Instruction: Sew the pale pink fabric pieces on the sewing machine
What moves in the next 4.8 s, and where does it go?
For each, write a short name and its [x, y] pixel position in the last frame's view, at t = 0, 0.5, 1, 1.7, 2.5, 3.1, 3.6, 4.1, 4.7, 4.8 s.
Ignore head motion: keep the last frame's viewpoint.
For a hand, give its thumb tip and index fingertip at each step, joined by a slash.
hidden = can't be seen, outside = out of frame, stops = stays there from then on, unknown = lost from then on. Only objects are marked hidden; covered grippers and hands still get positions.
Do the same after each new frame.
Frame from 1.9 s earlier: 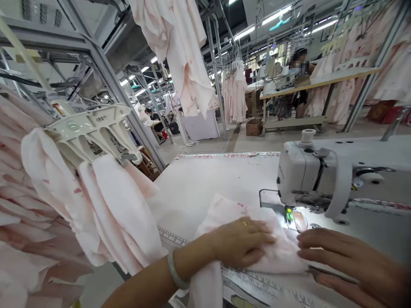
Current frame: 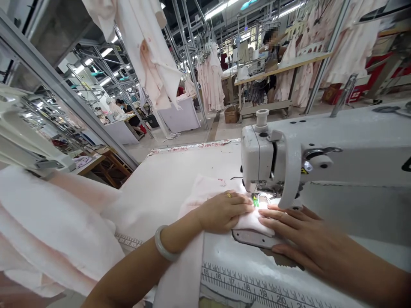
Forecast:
small pale pink ruffled bodice piece: [204, 218] [201, 217] [200, 210] [200, 207] [201, 206] [199, 205] [197, 205] [207, 244] [224, 255] [226, 255]
left hand: [241, 214]/[255, 213] [242, 216]/[251, 214] [245, 213]/[257, 213] [247, 222]/[258, 222] [243, 213]/[253, 207] [241, 209]/[253, 201] [246, 209]/[251, 199] [215, 192]/[216, 191] [271, 248]/[252, 218] [275, 250]/[254, 215]
right hand: [270, 244]/[259, 223] [278, 240]/[263, 229] [275, 238]/[256, 216] [273, 237]/[254, 217] [273, 236]/[257, 211] [274, 234]/[259, 212] [272, 232]/[258, 211] [269, 234]/[254, 223] [270, 229]/[260, 235] [267, 237]/[272, 248]

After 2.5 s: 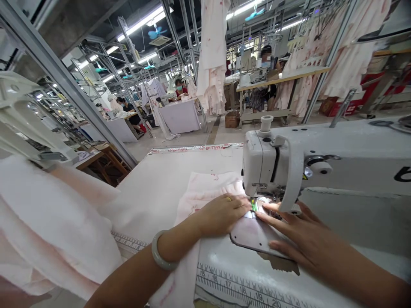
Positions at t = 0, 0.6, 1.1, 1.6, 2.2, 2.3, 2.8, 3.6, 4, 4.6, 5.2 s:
small pale pink ruffled bodice piece: [199, 207] [197, 206] [195, 206] [204, 245] [221, 257] [223, 256] [227, 253] [217, 248] [219, 244] [219, 238] [218, 236]
left hand: [241, 216]/[251, 211] [239, 212]/[251, 204] [244, 213]/[249, 203] [214, 194]/[215, 194] [268, 251]/[251, 221] [272, 253]/[252, 219] [248, 218]/[244, 214] [245, 223]/[253, 214] [247, 220]/[252, 216] [245, 218]/[252, 215] [241, 216]/[251, 213]
right hand: [270, 239]/[255, 215] [270, 238]/[257, 215] [269, 236]/[256, 215] [267, 237]/[251, 226] [268, 232]/[257, 238] [265, 240]/[269, 251] [265, 232]/[268, 229] [265, 230]/[254, 226] [270, 235]/[257, 231] [270, 235]/[253, 216] [271, 237]/[256, 225]

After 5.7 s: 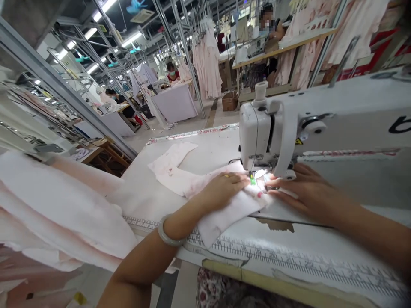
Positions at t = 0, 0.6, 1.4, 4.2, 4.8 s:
small pale pink ruffled bodice piece: [218, 210] [224, 217] [232, 227] hidden [232, 275]
large pale pink gathered fabric panel: [67, 205] [67, 205] [67, 205] [192, 239] [176, 184]
right hand: [273, 189]/[265, 186] [263, 236]/[241, 213] [270, 214]/[257, 200] [214, 222]/[216, 197] outside/[133, 284]

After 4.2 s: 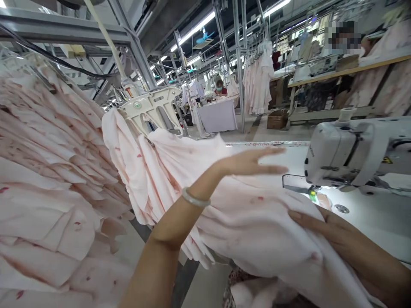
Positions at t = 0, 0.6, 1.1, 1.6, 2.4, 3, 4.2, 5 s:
large pale pink gathered fabric panel: [257, 218] [246, 175] [271, 229] [257, 216] [257, 198] [257, 192] [253, 196] [253, 195]
left hand: [277, 164]/[278, 158] [267, 109]/[251, 125] [249, 177]/[241, 173] [296, 194]/[296, 188] [309, 203]/[300, 203] [301, 202]/[300, 205] [301, 198]/[301, 201] [299, 195]/[301, 196]
right hand: [285, 207]/[274, 198] [223, 256]/[210, 231] [345, 246]/[324, 225] [325, 230]/[300, 212] [328, 225]/[316, 228] [343, 221]/[324, 221] [333, 217]/[313, 208] [336, 214]/[317, 204]

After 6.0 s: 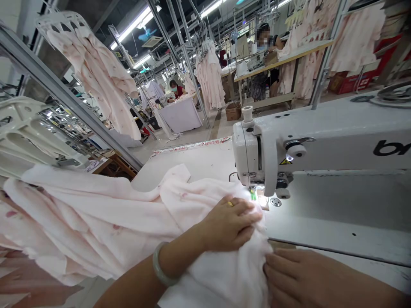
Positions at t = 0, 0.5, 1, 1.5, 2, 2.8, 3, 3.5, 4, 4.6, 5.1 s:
small pale pink ruffled bodice piece: hidden hidden [252, 251] [254, 261] [256, 263] [255, 264] [258, 268] [259, 272] [258, 273] [261, 262] [261, 271]
large pale pink gathered fabric panel: [183, 222] [180, 221] [173, 220] [170, 219] [171, 219] [171, 219] [171, 217] [173, 218] [173, 218] [171, 217] [168, 219]
left hand: [253, 228]/[261, 219] [266, 261]/[260, 219] [225, 198]/[230, 197] [235, 209]/[244, 209] [245, 214]/[236, 214] [237, 212]/[246, 210] [244, 220]/[252, 225] [244, 232]/[257, 234] [245, 239]/[260, 237] [245, 217]/[257, 214] [256, 199]/[246, 205]
right hand: [270, 294]/[280, 305] outside/[262, 295] [276, 285]/[284, 304] [262, 224]/[251, 216] [268, 236]/[258, 239] [267, 230]/[247, 221] [261, 237]/[256, 236] [271, 247]/[267, 253] [269, 231]/[262, 233] [269, 216]/[261, 216] [265, 242]/[252, 238]

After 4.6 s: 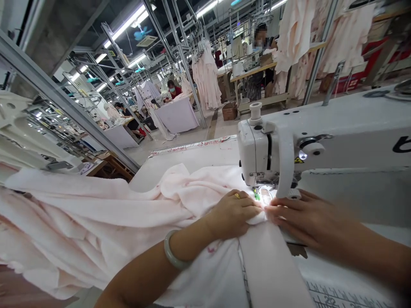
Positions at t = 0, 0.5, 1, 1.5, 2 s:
small pale pink ruffled bodice piece: [270, 265] [272, 276] [278, 285] [276, 285] [272, 271]
left hand: [250, 218]/[262, 215] [263, 200]/[252, 206] [254, 220]/[262, 212] [258, 229]/[262, 219] [254, 221]/[262, 213]
right hand: [277, 216]/[268, 217] [275, 245]/[260, 241] [282, 259]/[264, 262] [282, 257]/[269, 263] [275, 219]/[259, 210]

